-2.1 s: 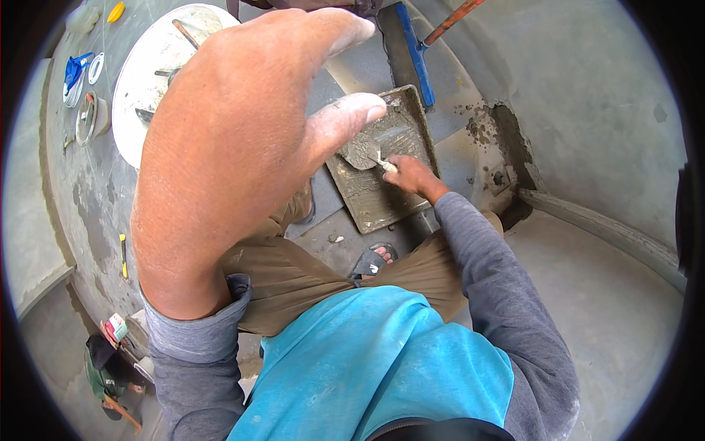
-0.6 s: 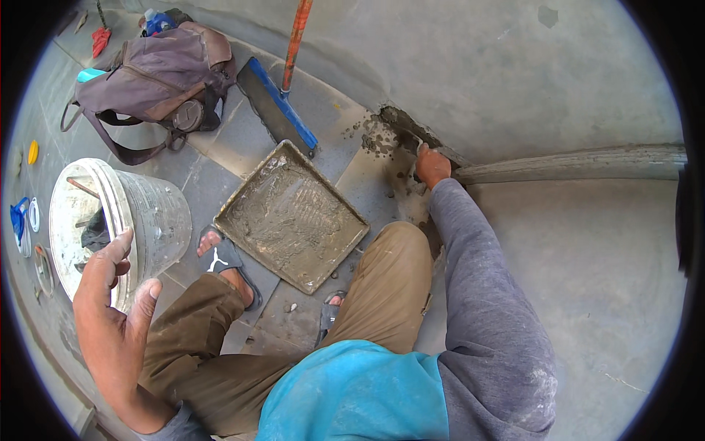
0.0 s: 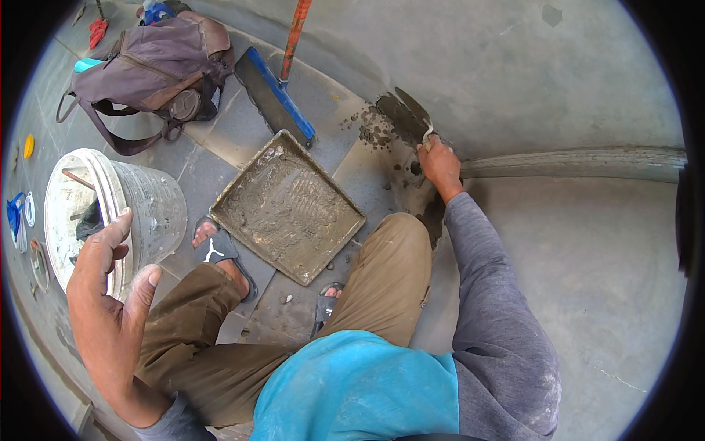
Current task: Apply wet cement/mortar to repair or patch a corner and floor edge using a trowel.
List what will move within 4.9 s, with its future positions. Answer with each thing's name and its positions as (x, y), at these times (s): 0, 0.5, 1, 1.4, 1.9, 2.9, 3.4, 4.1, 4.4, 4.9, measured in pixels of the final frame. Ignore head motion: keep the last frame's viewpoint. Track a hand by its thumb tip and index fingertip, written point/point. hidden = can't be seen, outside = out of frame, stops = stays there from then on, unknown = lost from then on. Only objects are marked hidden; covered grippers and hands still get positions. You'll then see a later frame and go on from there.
metal trowel with wooden handle: (421, 119) (412, 119) (418, 113) (406, 111) (410, 124) (410, 132) (408, 141) (406, 137) (405, 126) (408, 128)
left hand: (153, 276)/(123, 221) (169, 274)/(139, 215) (174, 268)/(143, 210) (171, 268)/(147, 205) (157, 273)/(139, 215) (165, 273)/(140, 218) (163, 277)/(138, 222) (165, 277)/(139, 222) (167, 276)/(140, 223) (165, 276)/(147, 221)
right hand: (420, 148)/(428, 143) (417, 136)/(424, 130) (429, 130)/(435, 122) (419, 131)/(425, 124) (417, 146)/(423, 143) (417, 150)/(422, 147) (414, 159)/(420, 153) (414, 155)/(420, 149) (410, 143)/(417, 139) (410, 146)/(418, 143)

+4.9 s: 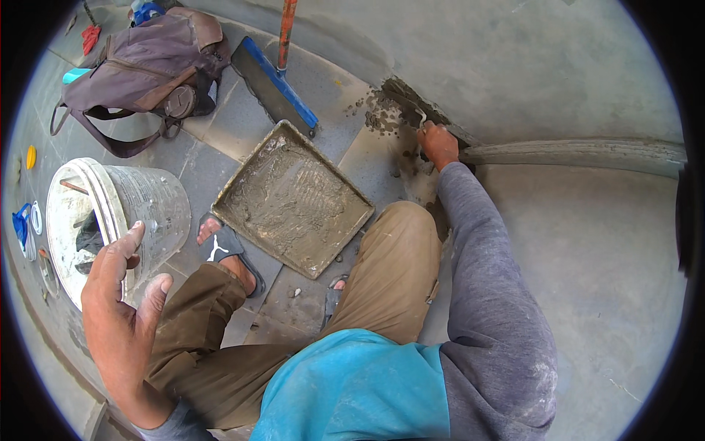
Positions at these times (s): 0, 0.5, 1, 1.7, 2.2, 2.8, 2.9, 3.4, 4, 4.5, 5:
metal trowel with wooden handle: (416, 112) (402, 104) (412, 118) (401, 131) (375, 152) (411, 148) (428, 147) (433, 131) (437, 146) (450, 133) (426, 132)
left hand: (160, 287)/(136, 232) (166, 287)/(138, 234) (160, 288)/(137, 233) (155, 281)/(136, 228) (165, 267)/(152, 212) (165, 272)/(151, 218) (166, 272)/(151, 220) (173, 279)/(156, 224) (179, 281)/(157, 226) (188, 293)/(160, 233) (178, 291)/(158, 235)
right hand: (419, 131)/(427, 128) (411, 124)/(419, 118) (416, 137)/(422, 133) (409, 150)/(410, 147) (388, 163)/(381, 168) (418, 174)/(425, 166) (425, 170)/(432, 162) (437, 151)/(445, 148) (440, 164)/(447, 160) (450, 149)/(459, 148) (426, 154)/(436, 150)

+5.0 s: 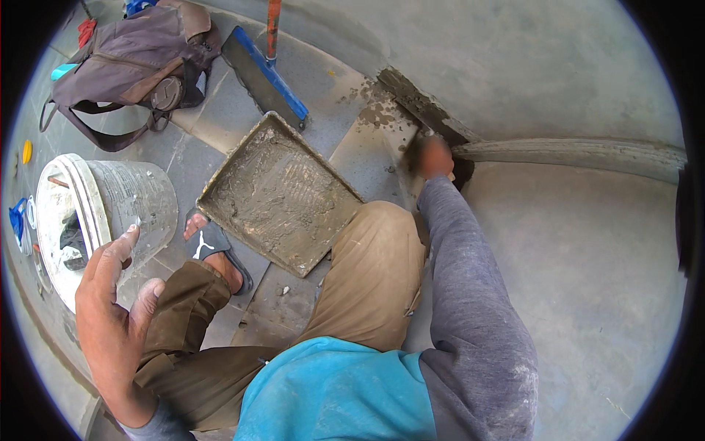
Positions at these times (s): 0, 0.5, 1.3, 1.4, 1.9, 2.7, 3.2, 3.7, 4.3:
metal trowel with wooden handle: (422, 125) (445, 124) (446, 125) (447, 128) (426, 132) (411, 123) (414, 172) (387, 178) (370, 141)
left hand: (150, 293)/(127, 235) (155, 292)/(125, 231) (143, 289)/(113, 229) (140, 282)/(108, 222) (134, 268)/(108, 212) (339, 299)/(371, 265) (317, 314)/(328, 310) (281, 317)/(287, 310) (292, 301)/(297, 290)
right hand: (422, 147)/(432, 143) (449, 141)/(458, 139) (457, 140)/(458, 143) (456, 141)/(458, 144) (434, 152)/(434, 152) (413, 153)/(421, 145) (404, 197)/(415, 194) (378, 192)/(379, 197) (364, 152)/(367, 158)

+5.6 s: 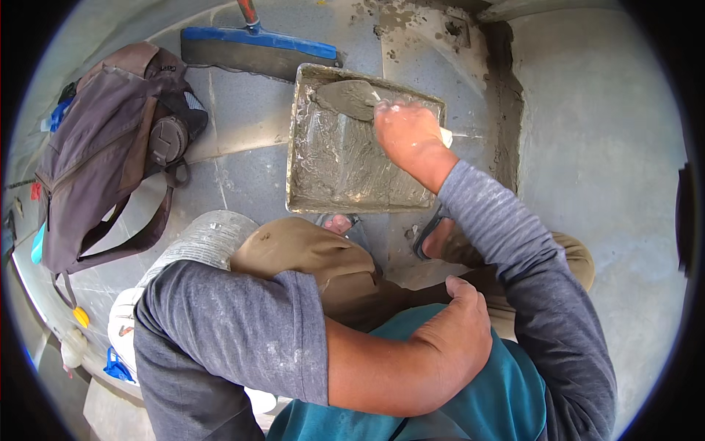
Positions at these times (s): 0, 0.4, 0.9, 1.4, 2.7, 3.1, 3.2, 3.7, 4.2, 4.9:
metal trowel with wooden handle: (363, 101) (356, 163) (368, 134) (435, 130) outside (422, 5) outside outside outside outside
left hand: (448, 347)/(463, 315) (448, 352)/(462, 321) (465, 327)/(465, 305) (473, 279)/(465, 266) (394, 189)/(385, 164) (390, 202)/(378, 176) (384, 205)/(370, 180) (404, 201)/(390, 174) (396, 199)/(383, 171) (394, 200)/(381, 172)
right hand: (395, 126)/(393, 112) (386, 176)/(389, 169) (410, 144)/(408, 132) (467, 119)/(463, 124) (473, 10)/(477, 8) (443, 21)/(442, 20) (446, 14)/(445, 15) (488, 10)/(490, 12) (479, 4)/(481, 7) (446, 3)/(449, 5)

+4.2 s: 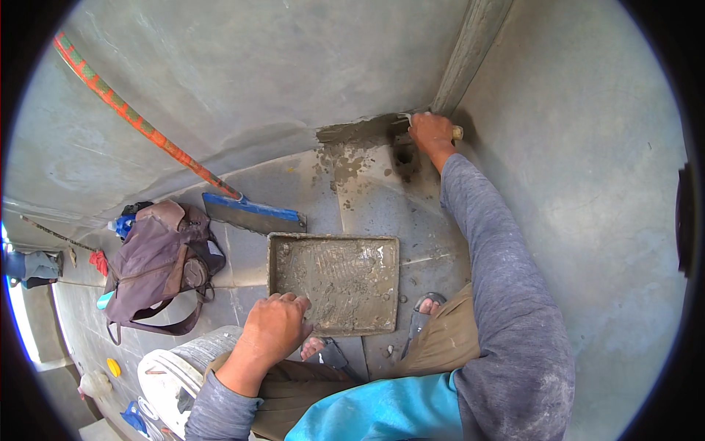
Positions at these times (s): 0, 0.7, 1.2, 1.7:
metal trowel with wooden handle: (397, 120) (367, 131) (360, 136) (359, 140)
right hand: (413, 126)/(418, 127) (388, 138)/(394, 137) (379, 141)/(383, 141) (371, 148)/(379, 143)

